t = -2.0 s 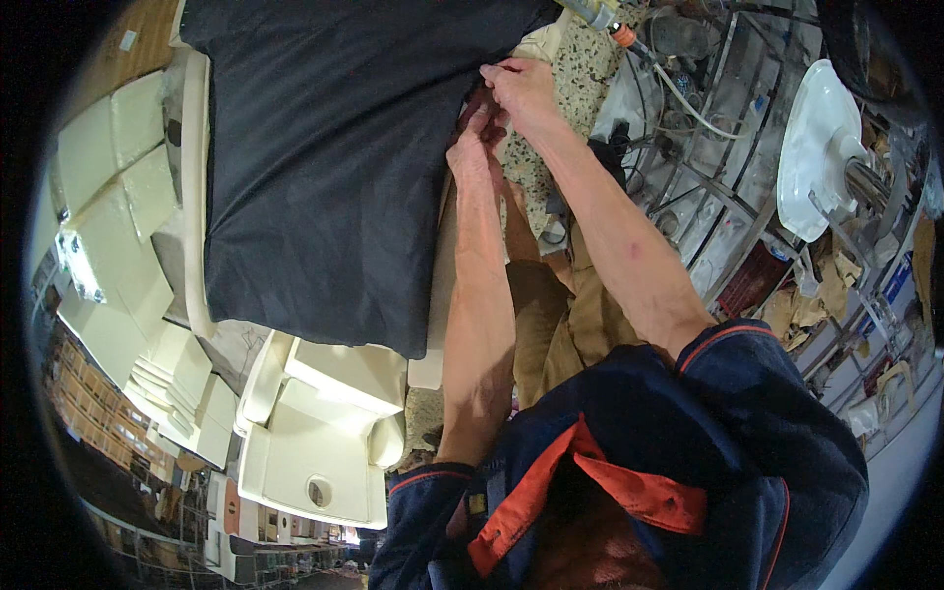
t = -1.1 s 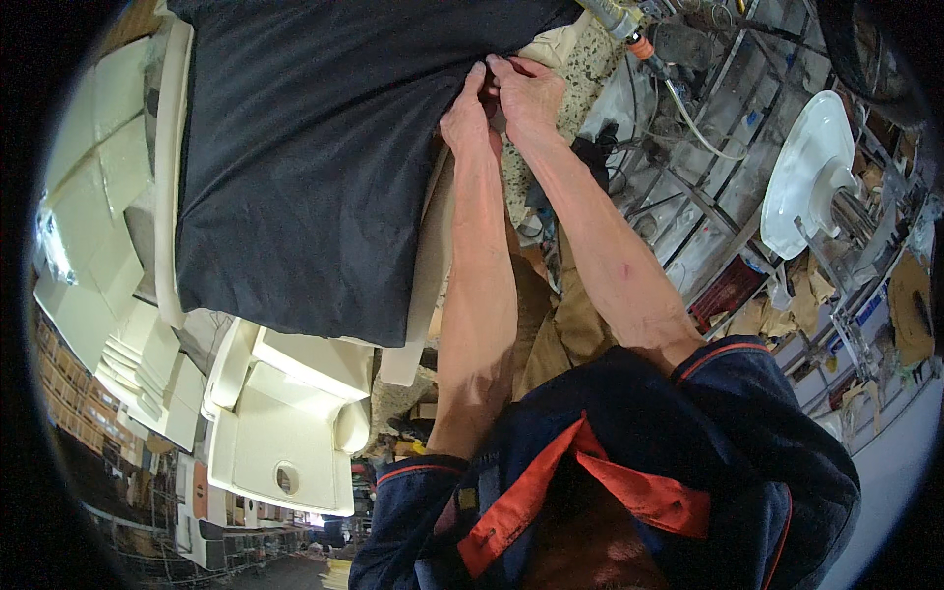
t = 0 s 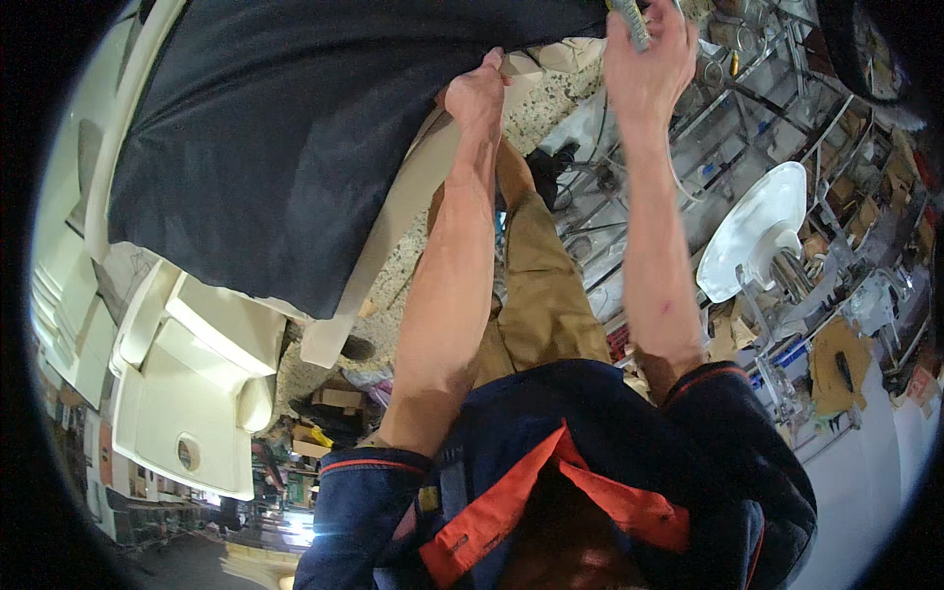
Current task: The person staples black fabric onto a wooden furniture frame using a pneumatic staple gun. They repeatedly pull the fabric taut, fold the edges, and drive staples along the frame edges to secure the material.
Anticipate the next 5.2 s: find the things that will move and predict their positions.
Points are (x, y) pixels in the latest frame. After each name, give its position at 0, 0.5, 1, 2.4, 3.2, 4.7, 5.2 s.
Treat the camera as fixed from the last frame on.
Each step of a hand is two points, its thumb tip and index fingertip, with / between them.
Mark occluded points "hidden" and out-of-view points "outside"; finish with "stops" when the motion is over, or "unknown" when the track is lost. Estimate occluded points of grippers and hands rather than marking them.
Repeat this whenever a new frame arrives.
yellow pneumatic staple gun: (630, 18) (695, 28) (568, 94) (556, 75) (550, 69) (555, 78) (560, 79)
black fabric sheet: (332, 81) (344, 81) (360, 76) (349, 97) (344, 78) stops
left hand: (502, 55)/(504, 79) (507, 49)/(501, 79) (511, 48)/(503, 77) (329, 234)/(365, 229) (311, 293)/(306, 300) (438, 108)/(442, 91) (435, 111)/(446, 96)
right hand: (607, 19)/(637, 3) (654, 31)/(668, 28) (548, 118)/(560, 110) (533, 103)/(549, 102) (529, 98)/(555, 97) (535, 101)/(549, 96) (538, 103)/(553, 91)

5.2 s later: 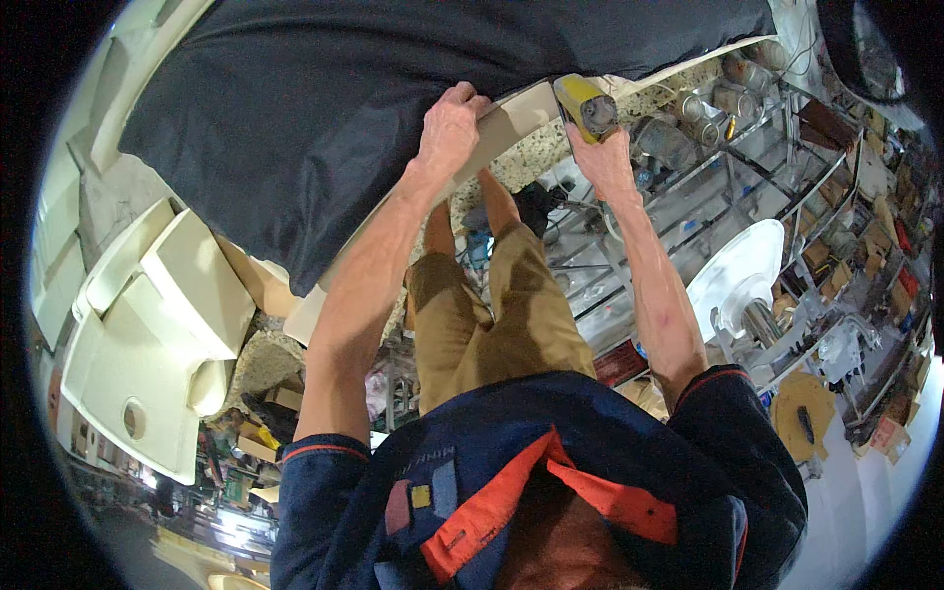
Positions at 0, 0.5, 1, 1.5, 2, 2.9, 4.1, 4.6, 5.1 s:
yellow pneumatic staple gun: (584, 112) (562, 121) (560, 108) (531, 99) (516, 90) (518, 92) (455, 112) (417, 136) (400, 156)
black fabric sheet: (406, 62) (387, 72) (398, 75) (414, 65) (414, 69) (392, 78) (386, 94) (375, 86) (374, 81)
left hand: (475, 113)/(487, 102) (477, 111)/(491, 100) (483, 117)/(494, 102) (480, 120)/(494, 99) (485, 121)/(492, 99) (313, 227)/(322, 234) (329, 234)/(323, 242) (325, 233)/(321, 239) (335, 243)/(334, 251)
right hand: (567, 126)/(580, 120) (549, 136)/(562, 133) (550, 127)/(571, 122) (526, 118)/(541, 122) (518, 110)/(535, 116) (518, 112)/(535, 116) (468, 130)/(485, 130) (435, 153)/(451, 152) (426, 169)/(445, 167)

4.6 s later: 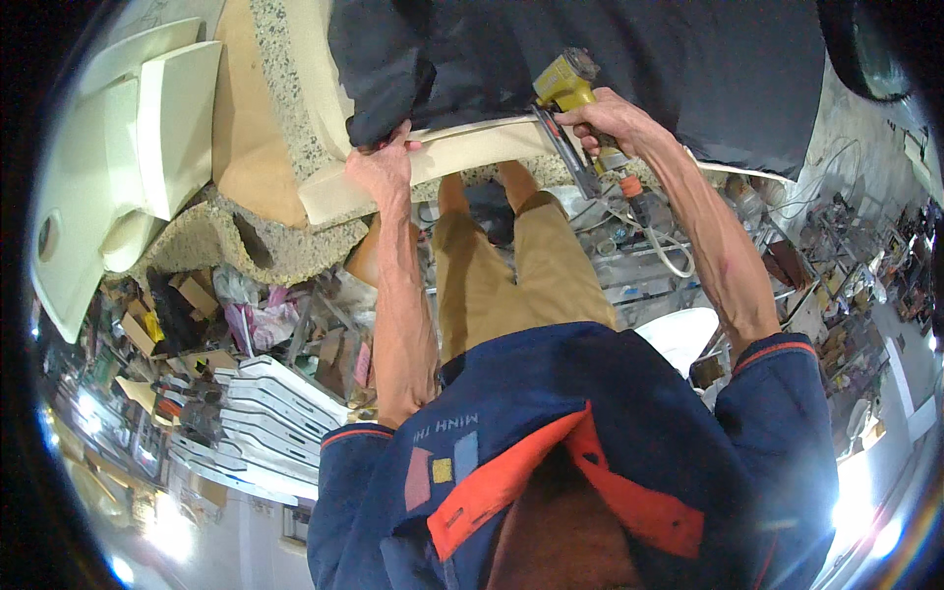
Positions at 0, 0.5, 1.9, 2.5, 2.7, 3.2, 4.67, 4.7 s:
yellow pneumatic staple gun: (571, 100) (543, 104) (479, 138) (716, 111) (716, 104) (666, 148) hidden hidden
black fabric sheet: (546, 41) (545, 37) (561, 8) (508, 34) (519, 26) (448, 12) outside outside
left hand: (407, 120)/(393, 125) (404, 136)/(395, 143) (397, 145)/(393, 156) (389, 151)/(386, 158) (385, 155)/(381, 161) unknown
right hand: (556, 120)/(569, 127) (536, 127)/(552, 134) (476, 159)/(490, 152) (685, 106)/(710, 107) (693, 102)/(719, 105) (408, 159)/(406, 176) (393, 146)/(399, 152) (394, 145)/(399, 152)

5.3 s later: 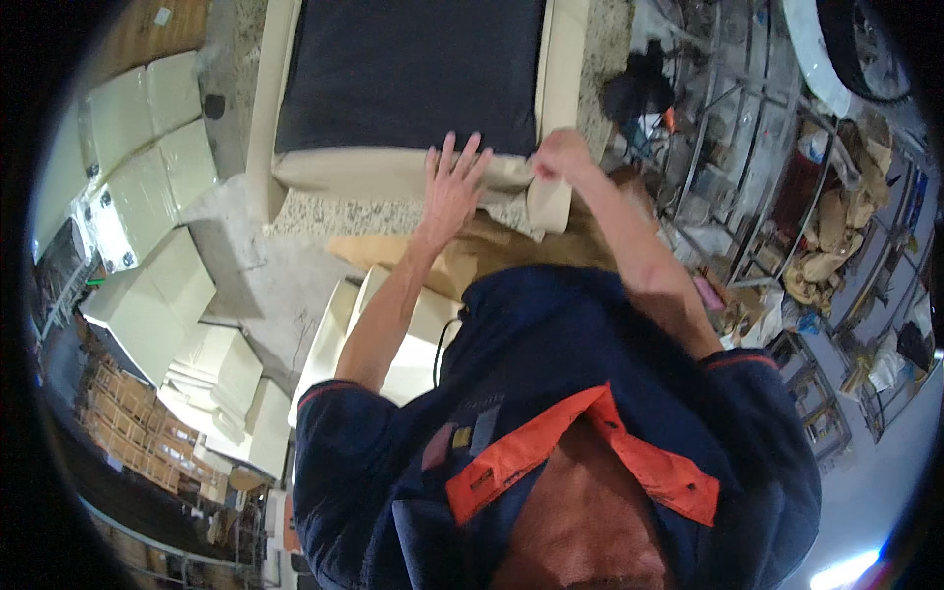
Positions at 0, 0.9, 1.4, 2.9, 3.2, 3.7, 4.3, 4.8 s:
yellow pneumatic staple gun: hidden outside (584, 153) (481, 124) (457, 122) (415, 117) (343, 119) (317, 116)
black fabric sheet: (416, 59) (437, 78) (439, 89) (368, 27) (351, 22) (363, 16) (347, 17) (333, 20)
left hand: (481, 189)/(489, 152) (470, 187)/(494, 149) (470, 185)/(491, 150) (352, 164)/(326, 143) (331, 152)/(315, 141) (296, 126)/(289, 133) (297, 129)/(292, 130) (288, 130)/(275, 136)
right hand: (530, 162)/(538, 161) (610, 4)/(618, 8) (577, 175)/(577, 159) (486, 154)/(492, 138) (461, 150)/(475, 136) (421, 140)/(431, 129) (359, 140)/(375, 123) (337, 134)/(352, 124)

